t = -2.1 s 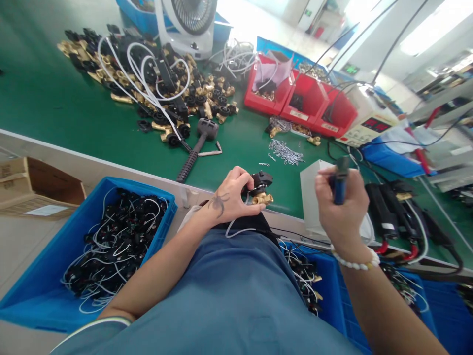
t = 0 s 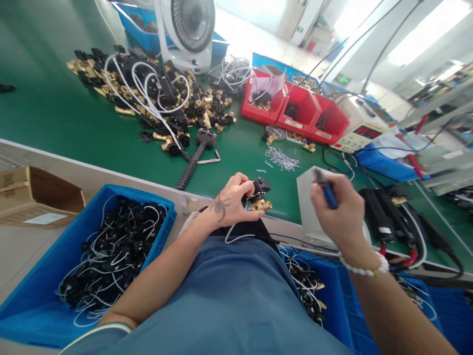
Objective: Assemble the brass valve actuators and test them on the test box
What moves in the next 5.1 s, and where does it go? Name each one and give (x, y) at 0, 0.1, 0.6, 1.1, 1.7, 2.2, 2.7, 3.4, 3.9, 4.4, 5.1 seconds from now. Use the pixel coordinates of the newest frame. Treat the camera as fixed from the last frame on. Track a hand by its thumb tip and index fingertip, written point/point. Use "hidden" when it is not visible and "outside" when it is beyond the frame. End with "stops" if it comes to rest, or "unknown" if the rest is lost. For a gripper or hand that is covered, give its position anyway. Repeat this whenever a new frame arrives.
blue-handled cutting pliers: (326, 188) (341, 190) (282, 202) (326, 185) (282, 202) (331, 188) (278, 201) (276, 203) (298, 188) (289, 205) (301, 223)
black actuator with brass valve: (259, 192) (259, 192) (260, 191) (260, 192) (260, 193) (259, 191) (258, 192) (261, 193) (258, 192) (265, 198) (269, 203)
left hand: (259, 212)/(248, 200) (260, 213)/(249, 200) (260, 212)/(249, 201) (260, 212)/(248, 201) (260, 212)/(248, 201) (259, 211)/(247, 200) (259, 211)/(246, 200) (260, 212)/(249, 200) (259, 209)/(246, 201) (265, 214)/(258, 198) (276, 230)/(264, 209)
right hand: (309, 191)/(305, 185) (307, 189)/(304, 184) (295, 201)/(287, 196) (304, 190)/(298, 183) (294, 198)/(286, 194) (305, 188)/(300, 183) (291, 200)/(283, 196) (291, 202)/(281, 197) (294, 196)/(283, 188) (275, 211)/(268, 189) (280, 229)/(271, 204)

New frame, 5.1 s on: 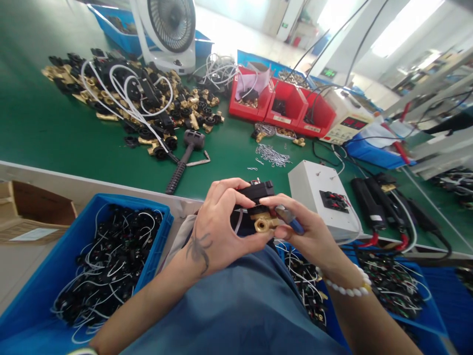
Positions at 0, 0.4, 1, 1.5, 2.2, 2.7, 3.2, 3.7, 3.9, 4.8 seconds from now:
blue-handled cutting pliers: (290, 219) (273, 202) (299, 189) (271, 202) (270, 200) (272, 186) hidden hidden hidden (292, 195)
black actuator with brass valve: (257, 201) (250, 194) (248, 193) (249, 194) (248, 195) (248, 192) (273, 200) (285, 207) (274, 206) (279, 216)
left hand: (267, 228)/(252, 207) (255, 211)/(242, 199) (253, 210)/(239, 200) (253, 210)/(239, 200) (253, 211)/(239, 200) (253, 212)/(240, 196) (281, 230)/(275, 209) (279, 219)/(283, 206) (273, 204)/(265, 187) (271, 203)/(271, 196)
right hand: (269, 227)/(259, 202) (282, 200)/(275, 195) (286, 192)/(279, 187) (280, 201)/(272, 197) (282, 200)/(272, 195) (262, 194)/(268, 188) (283, 204)/(275, 174) (299, 209)/(287, 183) (284, 215)/(277, 179) (333, 157)/(321, 173)

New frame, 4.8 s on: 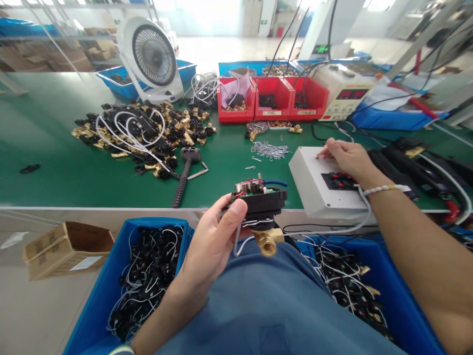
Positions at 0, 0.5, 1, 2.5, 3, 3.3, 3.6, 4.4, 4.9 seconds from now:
black actuator with brass valve: (260, 207) (256, 210) (261, 219) (258, 206) (251, 201) (251, 204) (215, 216) (224, 220) (256, 220)
left hand: (244, 196)/(254, 190) (239, 194)/(254, 192) (275, 230)/(250, 197) (241, 196)/(249, 184) (229, 191)/(254, 192) (228, 192)/(257, 201) (235, 207)/(244, 201) (225, 189)/(251, 210) (258, 243)/(225, 188)
right hand: (323, 138)/(320, 157) (313, 152)/(310, 153) (316, 149)/(315, 152) (315, 150)/(315, 153) stops

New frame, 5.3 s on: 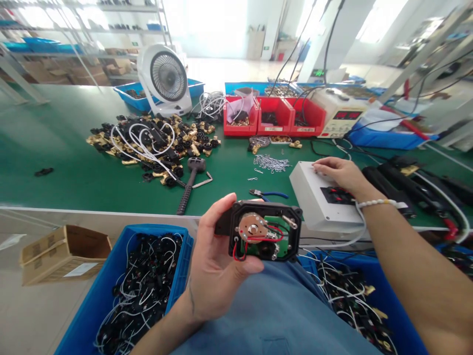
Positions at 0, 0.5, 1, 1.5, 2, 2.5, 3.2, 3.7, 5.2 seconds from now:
black actuator with brass valve: (264, 232) (252, 215) (240, 220) (221, 233) (261, 215) (262, 218) (253, 213) (250, 209) (256, 216)
left hand: (275, 253)/(233, 197) (227, 200)/(254, 202) (231, 209)/(252, 213) (236, 208)/(246, 220) (232, 204)/(266, 205) (234, 203)/(272, 203) (234, 203)/(254, 201) (239, 203)/(251, 198) (241, 207)/(254, 199)

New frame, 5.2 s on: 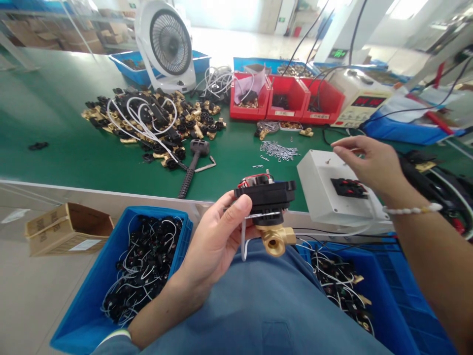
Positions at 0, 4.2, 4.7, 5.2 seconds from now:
black actuator with white cable: (159, 113) (154, 118) (193, 135) (226, 166)
white test cable with black connector: (373, 217) hidden hidden (372, 234)
left hand: (251, 192)/(263, 185) (126, 49)/(126, 56) (198, 6)/(195, 22) (228, 163)/(221, 177)

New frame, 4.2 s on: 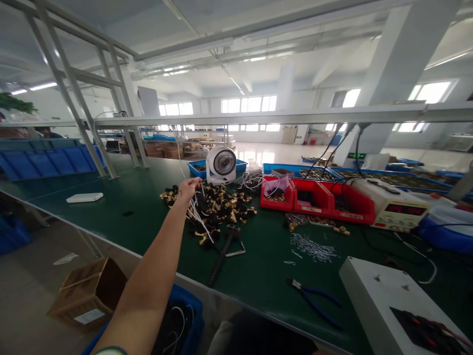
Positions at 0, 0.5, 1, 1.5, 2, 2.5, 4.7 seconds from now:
black actuator with white cable: (202, 204) (229, 227) (253, 259) (251, 261) (252, 261) (251, 261) (265, 274)
left hand: (202, 175)/(200, 176) (247, 177)/(245, 185) (257, 265)/(249, 274) outside/(316, 354) outside outside (208, 237)/(205, 230)

